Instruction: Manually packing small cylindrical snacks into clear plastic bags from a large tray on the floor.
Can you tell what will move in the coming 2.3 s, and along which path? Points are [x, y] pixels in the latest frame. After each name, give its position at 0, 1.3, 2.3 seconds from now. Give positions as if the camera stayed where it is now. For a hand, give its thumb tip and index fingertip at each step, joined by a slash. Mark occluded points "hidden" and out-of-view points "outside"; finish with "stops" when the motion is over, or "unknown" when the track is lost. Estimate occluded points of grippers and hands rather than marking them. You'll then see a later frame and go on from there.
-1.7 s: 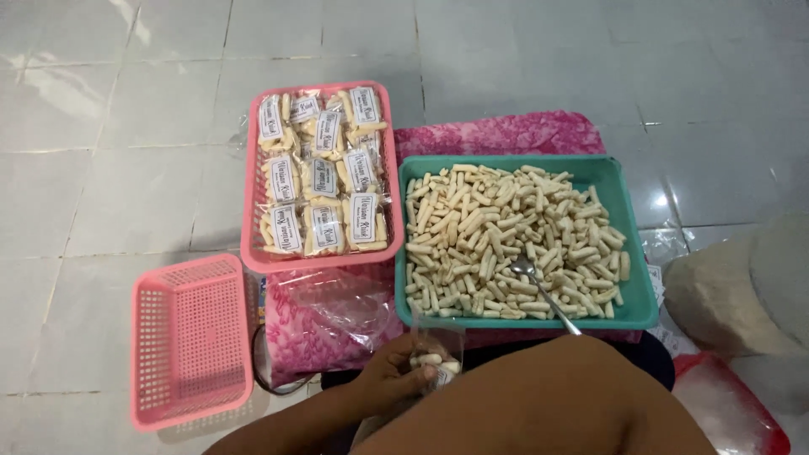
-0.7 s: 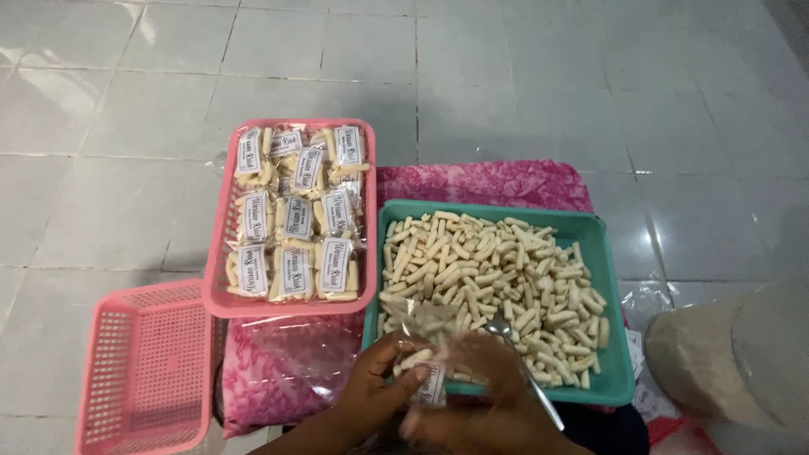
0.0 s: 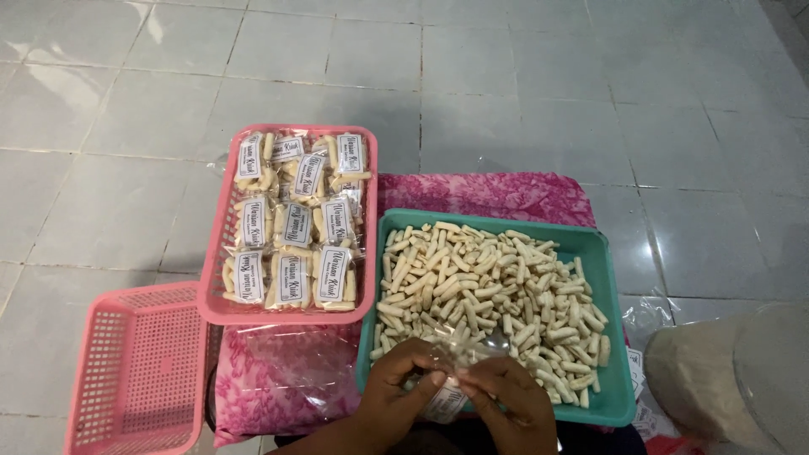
labelled snack packet: [447, 385] [450, 378] [275, 151]
left hand: [438, 380]/[440, 374] [432, 396]/[432, 357] [315, 419]/[310, 399]
right hand: [464, 394]/[459, 375] [466, 394]/[475, 364] [282, 156]/[281, 120]

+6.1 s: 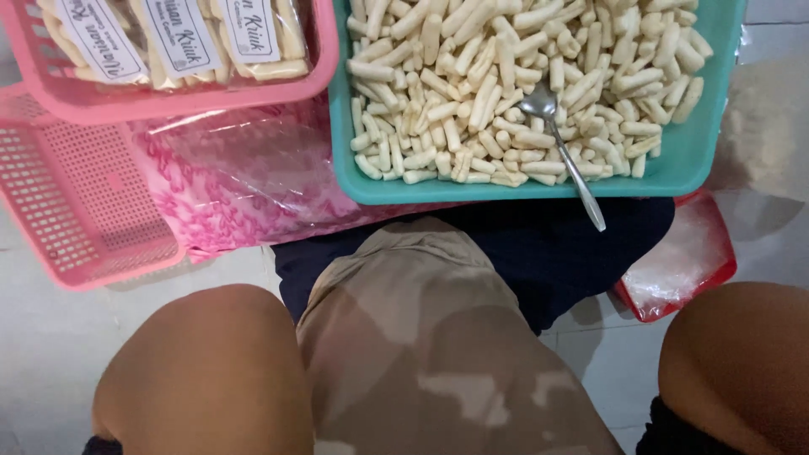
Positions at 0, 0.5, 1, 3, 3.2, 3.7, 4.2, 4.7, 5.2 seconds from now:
clear plastic bag: hidden hidden hidden [489, 228] [530, 234] [498, 192] [508, 241] [484, 225] [539, 234]

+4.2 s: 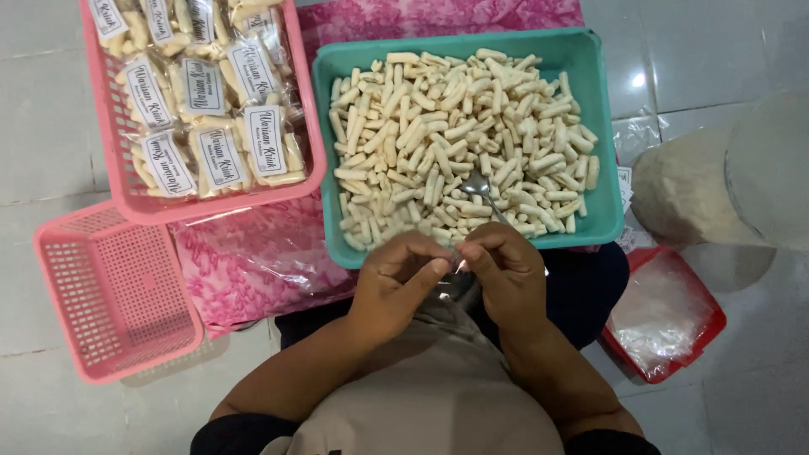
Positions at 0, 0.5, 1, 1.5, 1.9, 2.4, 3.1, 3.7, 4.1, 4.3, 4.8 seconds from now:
clear plastic bag: [453, 265] [436, 258] [478, 259] [459, 261] [442, 260] [430, 259] [437, 261] [404, 253] [410, 255] [420, 250] [401, 253]
left hand: [443, 256]/[446, 251] [413, 236]/[408, 243] [465, 279]/[461, 277] [457, 271]/[458, 271] [434, 251]/[427, 265] [424, 246]/[416, 262] [427, 252]/[428, 257] [397, 235]/[411, 240] [395, 234]/[398, 240] [401, 235]/[398, 252] [386, 261]/[376, 209]
right hand: [469, 246]/[463, 244] [457, 281]/[466, 254] [492, 260]/[490, 256] [481, 270]/[485, 261] [497, 278]/[503, 254] [448, 273]/[448, 258] [451, 272]/[444, 271] [460, 266]/[443, 261] [459, 268]/[437, 268] [456, 268]/[445, 241] [450, 282]/[432, 249]

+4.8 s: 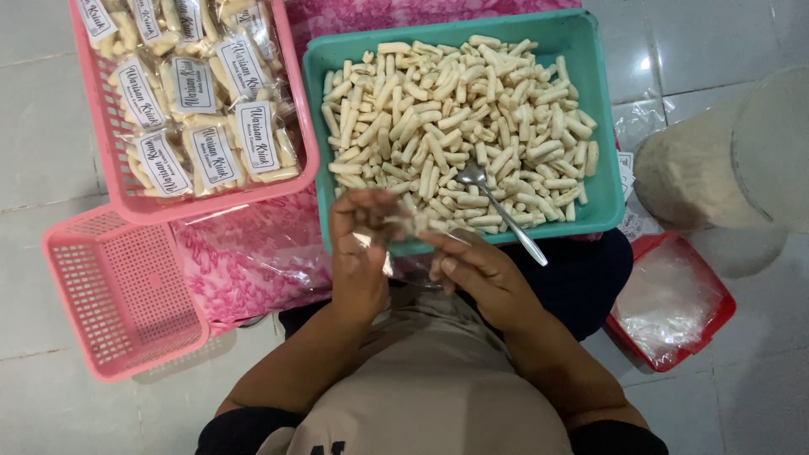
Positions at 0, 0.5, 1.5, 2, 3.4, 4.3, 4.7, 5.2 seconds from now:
clear plastic bag: [398, 236] [390, 241] [350, 213] [354, 198] [370, 170] [373, 151] [373, 150] [390, 150]
metal spoon: [501, 211] [501, 211] [488, 196] [495, 182] [535, 130] [491, 123] [507, 135] [545, 107]
left hand: [381, 242]/[371, 192] [365, 234]/[366, 186] [299, 174]/[325, 157] [309, 162]/[333, 147] [314, 138]/[336, 139] [308, 120]/[336, 128] [306, 120]/[335, 123] [327, 125]/[355, 130]
right hand: [448, 265]/[430, 233] [427, 275]/[411, 233] [548, 250]/[512, 240] [537, 226]/[542, 206] [581, 114]/[593, 91] [509, 115]/[502, 113] [545, 117]/[545, 107] [595, 89]/[609, 62]

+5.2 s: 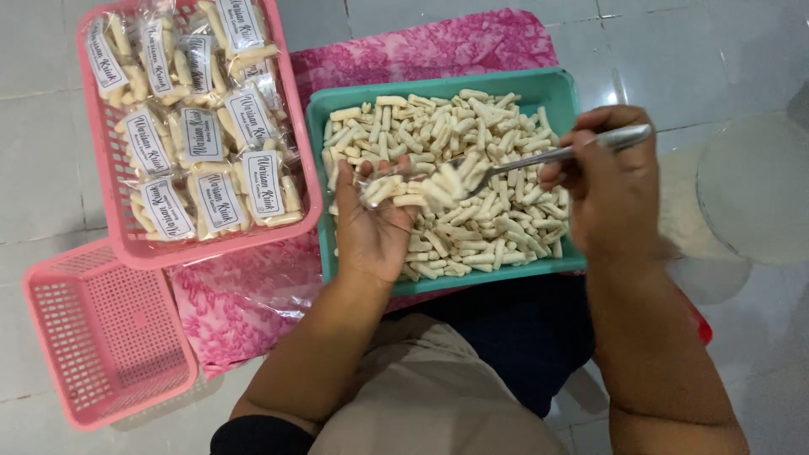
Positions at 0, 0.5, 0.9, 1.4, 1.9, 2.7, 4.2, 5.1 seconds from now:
clear plastic bag: [397, 190] [405, 191] [414, 194] [419, 205] [419, 203] [396, 204] [400, 198] [456, 255]
metal spoon: [544, 158] [538, 220] [474, 242] [471, 255] [472, 254] [546, 170] [557, 188] hidden
left hand: [338, 168]/[363, 171] [353, 167]/[383, 172] [374, 165]/[404, 175] [384, 170]/[421, 189] [388, 173]/[430, 186] [357, 176]/[398, 169] [365, 178]/[393, 166] [425, 219]/[469, 208]
right hand: [583, 142]/[594, 120] [599, 269]/[623, 261] [495, 275]/[500, 270] [483, 277]/[486, 276] [492, 288]/[487, 290] [570, 172]/[577, 162] [596, 245]/[618, 249] [479, 274]/[480, 258]

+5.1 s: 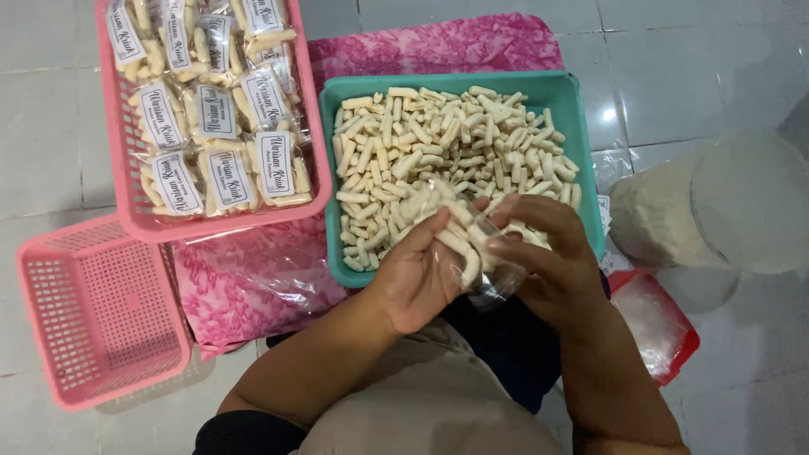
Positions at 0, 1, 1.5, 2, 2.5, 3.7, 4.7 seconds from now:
clear plastic bag: [465, 240] [468, 225] [446, 222] [444, 219] [439, 215] [428, 203] [442, 242]
left hand: [436, 206]/[478, 198] [452, 250]/[445, 221] [428, 224]/[436, 220] [441, 231]/[433, 205] [442, 228]/[432, 207] [436, 230]/[430, 201] [426, 224]/[432, 211]
right hand: [488, 259]/[491, 241] [497, 204]/[512, 170] [467, 230]/[474, 203] [448, 244]/[452, 218] [444, 252]/[448, 211] [444, 251]/[449, 220] [460, 227]/[458, 217]

